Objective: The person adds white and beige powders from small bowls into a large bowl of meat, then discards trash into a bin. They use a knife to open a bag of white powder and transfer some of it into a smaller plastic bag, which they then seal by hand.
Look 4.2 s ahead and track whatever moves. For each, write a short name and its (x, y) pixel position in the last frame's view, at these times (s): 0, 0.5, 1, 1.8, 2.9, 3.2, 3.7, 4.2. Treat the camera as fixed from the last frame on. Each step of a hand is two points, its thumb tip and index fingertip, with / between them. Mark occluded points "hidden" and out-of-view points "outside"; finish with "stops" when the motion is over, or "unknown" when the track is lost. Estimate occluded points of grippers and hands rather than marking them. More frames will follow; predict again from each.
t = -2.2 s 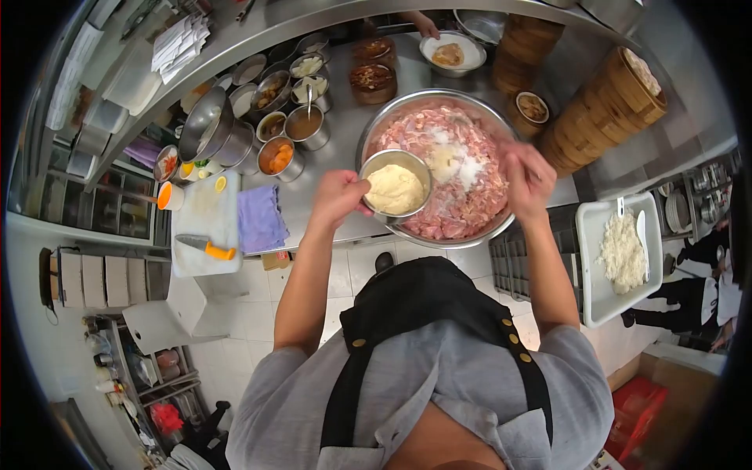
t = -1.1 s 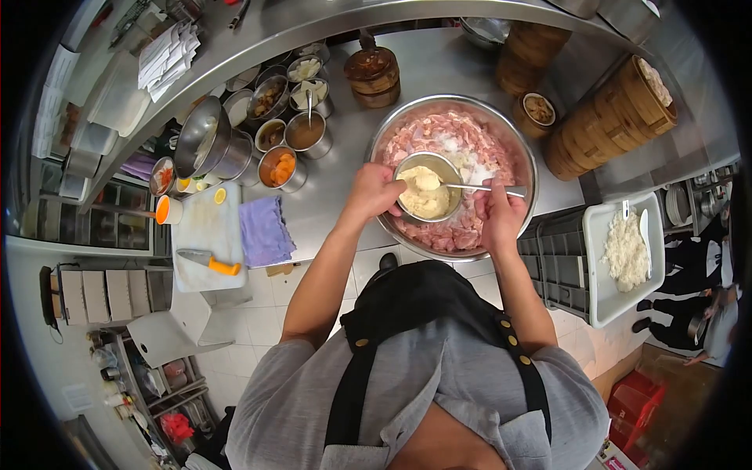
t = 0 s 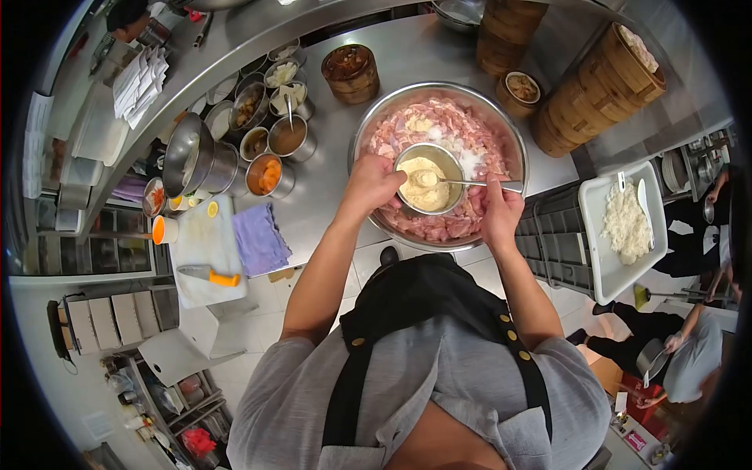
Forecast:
small steel bowl of beige powder: (428, 179) (419, 180) (417, 178) (405, 189) (392, 208) (404, 200) (408, 190) (410, 186)
metal spoon: (464, 182) (476, 175) (466, 180) (474, 157) (424, 137) (445, 187) (487, 166) (446, 188)
left hand: (402, 171)/(391, 184) (392, 172)/(382, 185) (390, 172)/(380, 183) (377, 184)/(370, 195) (361, 203)/(353, 214) (375, 195)/(364, 206) (382, 183)/(371, 194) (384, 179)/(374, 192)
right hand: (492, 172)/(482, 175) (509, 166)/(498, 170) (482, 179)/(476, 181) (498, 163)/(493, 164) (444, 144)/(440, 140) (463, 182)/(457, 184) (522, 162)/(513, 162) (464, 172)/(456, 177)

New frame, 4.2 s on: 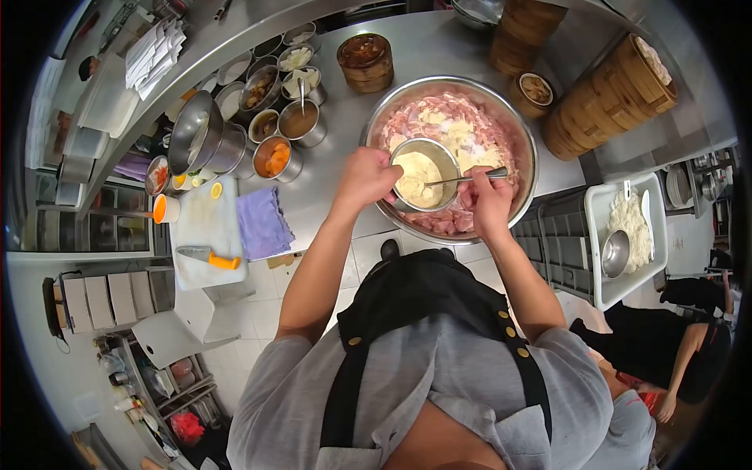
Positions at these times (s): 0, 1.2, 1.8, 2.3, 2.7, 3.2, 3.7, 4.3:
small steel bowl of beige powder: (423, 175) (423, 178) (415, 180) (381, 173) (423, 172) (420, 175) (429, 173) (422, 186)
metal spoon: (458, 180) (465, 172) (450, 174) (491, 162) (470, 182) (477, 165) (480, 153) (467, 184)
left hand: (397, 166)/(387, 179) (395, 169)/(385, 181) (392, 173)/(387, 183) (353, 170)/(347, 185) (396, 166)/(383, 181) (396, 171)/(385, 182) (399, 168)/(390, 182) (393, 184)/(389, 197)
right hand: (477, 165)/(469, 170) (488, 159)/(480, 163) (474, 162)/(467, 168) (509, 169)/(505, 167) (485, 169)/(478, 173) (505, 151)/(498, 156) (498, 150)/(492, 150) (486, 166)/(479, 173)

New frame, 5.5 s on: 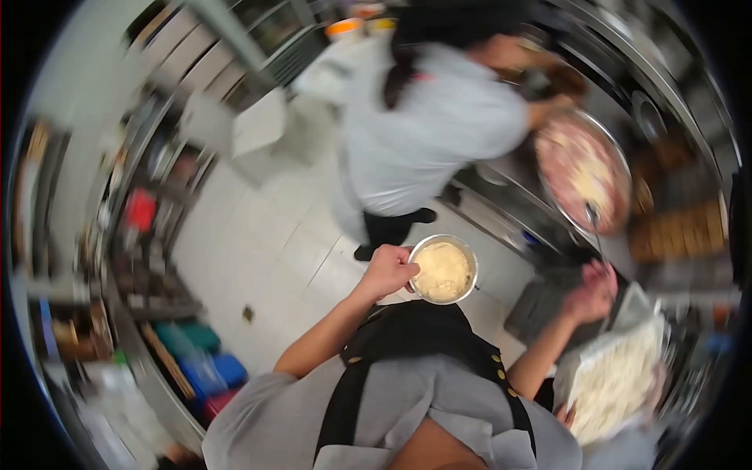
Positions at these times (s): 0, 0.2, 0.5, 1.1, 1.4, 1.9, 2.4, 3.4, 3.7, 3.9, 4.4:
small steel bowl of beige powder: (443, 269) (324, 262) (226, 243) (190, 165) (204, 142) (304, 15) outside (429, 3) stops
metal spoon: (599, 244) (439, 233) (222, 218) (192, 110) hidden hidden hidden hidden outside stops
small steel bowl of white powder: hidden hidden hidden hidden hidden hidden outside (451, 4) (453, 4) (454, 4) outside
left hand: (414, 265)/(414, 268) (291, 270)/(292, 277) (201, 258)/(205, 259) (171, 164)/(171, 166) (189, 138)/(190, 139) (294, 12)/(291, 14) outside (454, 1)/(453, 4) (453, 1)/(455, 5) (455, 2)/(453, 3) outside
right hand: (611, 273)/(606, 260) (487, 252)/(472, 236) (239, 213)/(233, 213) (203, 91)/(199, 98) (204, 80)/(209, 82) (264, 86)/(271, 86) (300, 37)/(303, 43) outside outside stops

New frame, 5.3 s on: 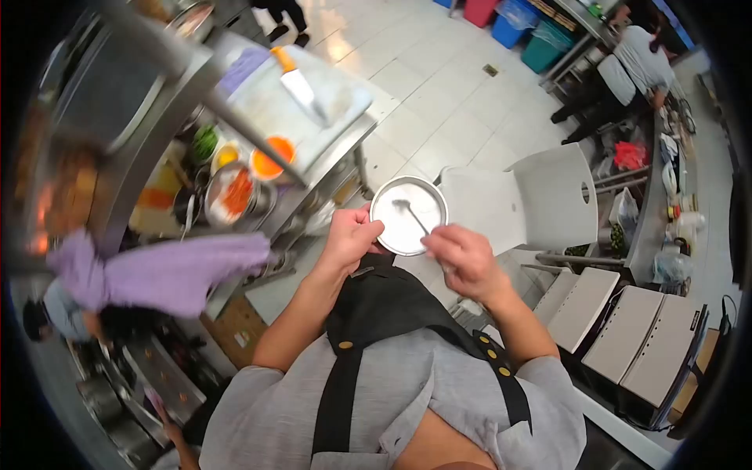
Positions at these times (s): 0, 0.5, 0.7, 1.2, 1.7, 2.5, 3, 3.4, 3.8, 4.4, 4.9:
metal spoon: (423, 228) (438, 38) (407, 22) outside outside outside outside outside outside outside outside
small steel bowl of white powder: (408, 216) (428, 67) (399, 38) outside outside outside outside stops
left hand: (379, 222)/(376, 232) (410, 70)/(401, 75) (384, 44)/(380, 50) outside/(335, 1) outside (198, 0)/(200, 0) (188, 6)/(190, 6) stops
right hand: (441, 248)/(429, 238) (458, 56)/(447, 43) (420, 29)/(409, 22) outside outside outside outside outside outside outside outside

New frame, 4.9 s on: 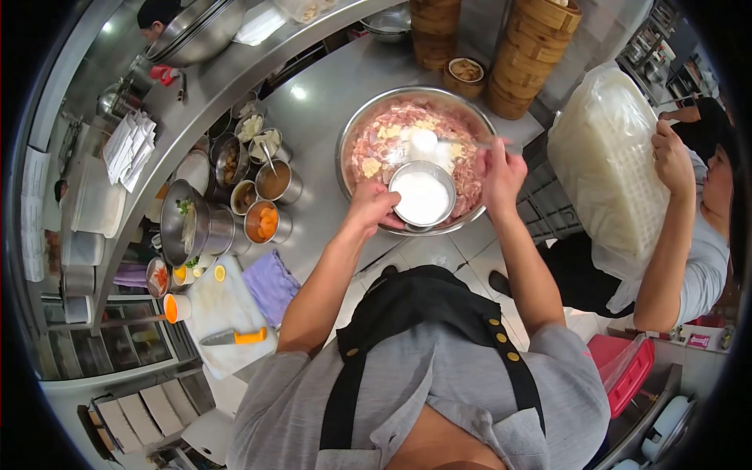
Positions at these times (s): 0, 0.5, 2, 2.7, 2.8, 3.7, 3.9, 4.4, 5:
metal spoon: (466, 143) (438, 191) (390, 194) (265, 365) (258, 377) hidden hidden hidden (232, 344)
small steel bowl of white powder: (422, 194) (408, 198) (331, 245) (259, 363) (253, 373) hidden hidden (238, 327) (250, 334)
folded purple cloth: (269, 287) (269, 287) (269, 287) (269, 287) (271, 289) hidden hidden hidden (354, 101)
left hand: (399, 196)/(397, 199) (386, 199)/(383, 205) (310, 262)/(314, 264) (253, 380)/(259, 374) (247, 390)/(252, 384) unknown
right hand: (496, 136)/(487, 139) (459, 177)/(452, 181) (454, 197)/(441, 194) (246, 300)/(250, 296) (252, 305)/(248, 298) unknown

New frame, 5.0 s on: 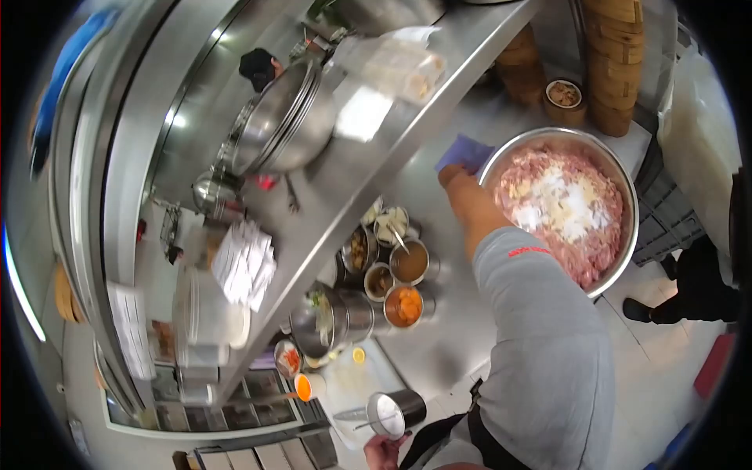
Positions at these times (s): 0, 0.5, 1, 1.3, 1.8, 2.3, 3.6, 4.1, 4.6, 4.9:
metal spoon: (372, 422) (369, 453) (323, 463) (307, 452) (268, 412) (240, 339) (299, 267) hidden hidden hidden
small steel bowl of white powder: (394, 412) (373, 454) (318, 461) (299, 452) (259, 420) (232, 344) (296, 264) (225, 292) hidden hidden
folded purple cloth: (465, 156) (475, 304) (419, 358) (433, 393) (417, 375) stops
left hand: (391, 435)/(384, 425) (368, 464)/(367, 466) outside (302, 459)/(303, 461) (267, 420)/(270, 420) (240, 343)/(243, 342) (299, 252)/(301, 250) (227, 301)/(231, 303) (302, 381)/(317, 378) (301, 447)/(321, 451)
right hand: (455, 180)/(454, 163) (467, 332)/(468, 323) (412, 373)/(402, 356) (434, 392)/(421, 384) (355, 385)/(349, 374) (297, 432)/(304, 432) (269, 362)/(276, 365) (228, 361)/(236, 363) (177, 404)/(165, 405) (220, 459)/(220, 464)

